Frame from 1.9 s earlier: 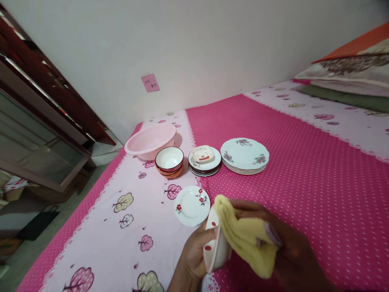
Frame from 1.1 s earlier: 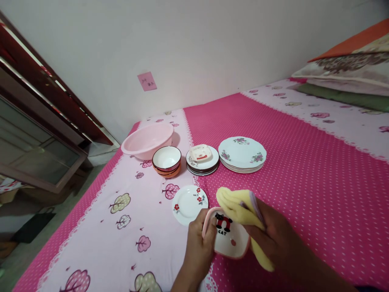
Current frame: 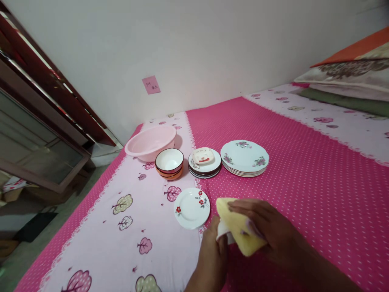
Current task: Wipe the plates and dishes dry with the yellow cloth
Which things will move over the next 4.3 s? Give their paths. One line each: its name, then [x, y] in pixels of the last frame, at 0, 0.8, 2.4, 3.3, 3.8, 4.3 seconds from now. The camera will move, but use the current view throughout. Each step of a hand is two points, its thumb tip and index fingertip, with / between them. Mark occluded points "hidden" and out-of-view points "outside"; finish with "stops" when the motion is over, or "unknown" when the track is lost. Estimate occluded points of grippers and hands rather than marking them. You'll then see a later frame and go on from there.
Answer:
yellow cloth: [238, 225] [248, 207] [242, 204] [232, 214] [231, 224] [232, 210]
square pink-rimmed cat dish: [225, 231] [226, 219] [223, 221] [227, 238] [210, 224] [226, 235]
left hand: [228, 225]/[235, 220] [221, 221]/[226, 212] unknown
right hand: [245, 223]/[229, 208] [235, 212]/[238, 204] [234, 216]/[233, 201] [240, 227]/[226, 206] [224, 224]/[220, 209] [234, 219]/[226, 201]

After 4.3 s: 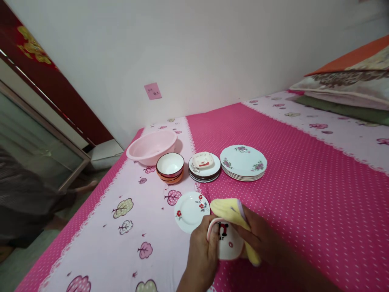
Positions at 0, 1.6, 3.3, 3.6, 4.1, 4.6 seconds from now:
yellow cloth: [232, 214] hidden hidden [234, 214] [223, 226] [236, 216]
square pink-rimmed cat dish: [226, 238] [211, 230] hidden [229, 241] [205, 218] [216, 220]
left hand: [217, 224]/[225, 220] [197, 213]/[208, 216] unknown

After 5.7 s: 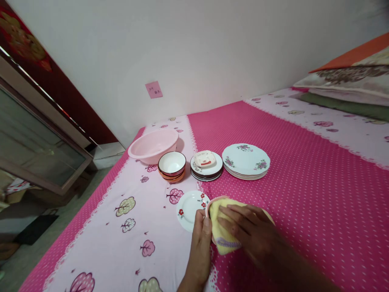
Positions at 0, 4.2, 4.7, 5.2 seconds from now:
yellow cloth: [230, 225] [229, 227] [215, 246] [231, 221]
square pink-rimmed cat dish: [218, 215] hidden hidden [222, 232]
right hand: [236, 231]/[219, 223] [237, 234]/[228, 210] [220, 277]/[208, 253] unknown

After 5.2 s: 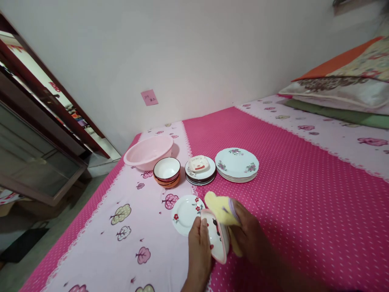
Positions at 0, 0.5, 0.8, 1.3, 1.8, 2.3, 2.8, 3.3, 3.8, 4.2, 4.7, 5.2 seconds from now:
yellow cloth: [222, 222] [232, 208] [232, 208] [232, 207] [231, 208] [231, 208] [231, 208] [231, 207] [234, 208] stops
square pink-rimmed cat dish: [215, 234] [184, 217] [157, 212] [194, 161] [195, 162] stops
small white plate with red flowers: [188, 214] [188, 214] [188, 214] [188, 214] [188, 214] [188, 214] [188, 214] [188, 214] [188, 214] [188, 215] [186, 215] [166, 203]
left hand: [209, 216]/[210, 226] [177, 211]/[175, 223] [153, 207]/[153, 220] [190, 159]/[188, 163] [191, 159]/[187, 160] [191, 161]/[185, 161] [210, 167]/[205, 155] unknown

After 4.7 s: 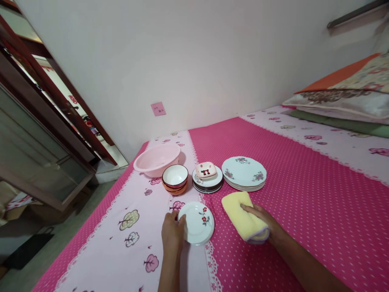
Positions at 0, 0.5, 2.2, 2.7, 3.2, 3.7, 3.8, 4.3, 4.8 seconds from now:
yellow cloth: [244, 217] [245, 217] [241, 197] [218, 198] [213, 222] [218, 203] [222, 202] [227, 212] [214, 213]
small white plate with red flowers: [195, 221] [177, 207] [200, 204] [205, 209] [203, 207] [218, 219] [216, 217] [202, 208] [218, 217]
left hand: [183, 215]/[182, 217] [166, 205]/[168, 203] [182, 205]/[189, 195] [188, 205]/[205, 194] [189, 204]/[206, 194] [199, 208]/[215, 196] [196, 207]/[213, 195] [186, 206]/[200, 196] [199, 219]/[208, 204]
right hand: [239, 205]/[238, 205] [240, 206]/[239, 206] [242, 189]/[240, 184] [237, 202]/[221, 193] [218, 225]/[208, 227] [222, 212]/[208, 204] [225, 208]/[210, 201] [223, 218]/[212, 215] [211, 226]/[201, 215]

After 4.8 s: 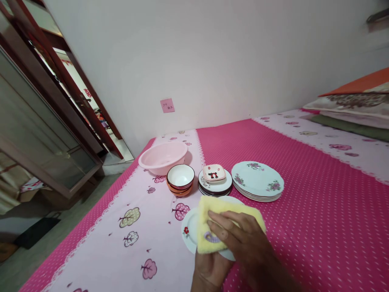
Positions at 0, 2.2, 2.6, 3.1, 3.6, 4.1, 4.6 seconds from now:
yellow cloth: [224, 225] [222, 223] [216, 222] [237, 208] [246, 221] [236, 202] [229, 209]
small white plate with red flowers: [226, 227] hidden [212, 213] [225, 208] [220, 209] [221, 214] [219, 218]
right hand: [221, 240]/[208, 225] [219, 234]/[207, 222] [221, 235]/[204, 220] [241, 216]/[237, 200] [239, 204]/[232, 198] [250, 213]/[241, 197] [239, 220]/[223, 206]

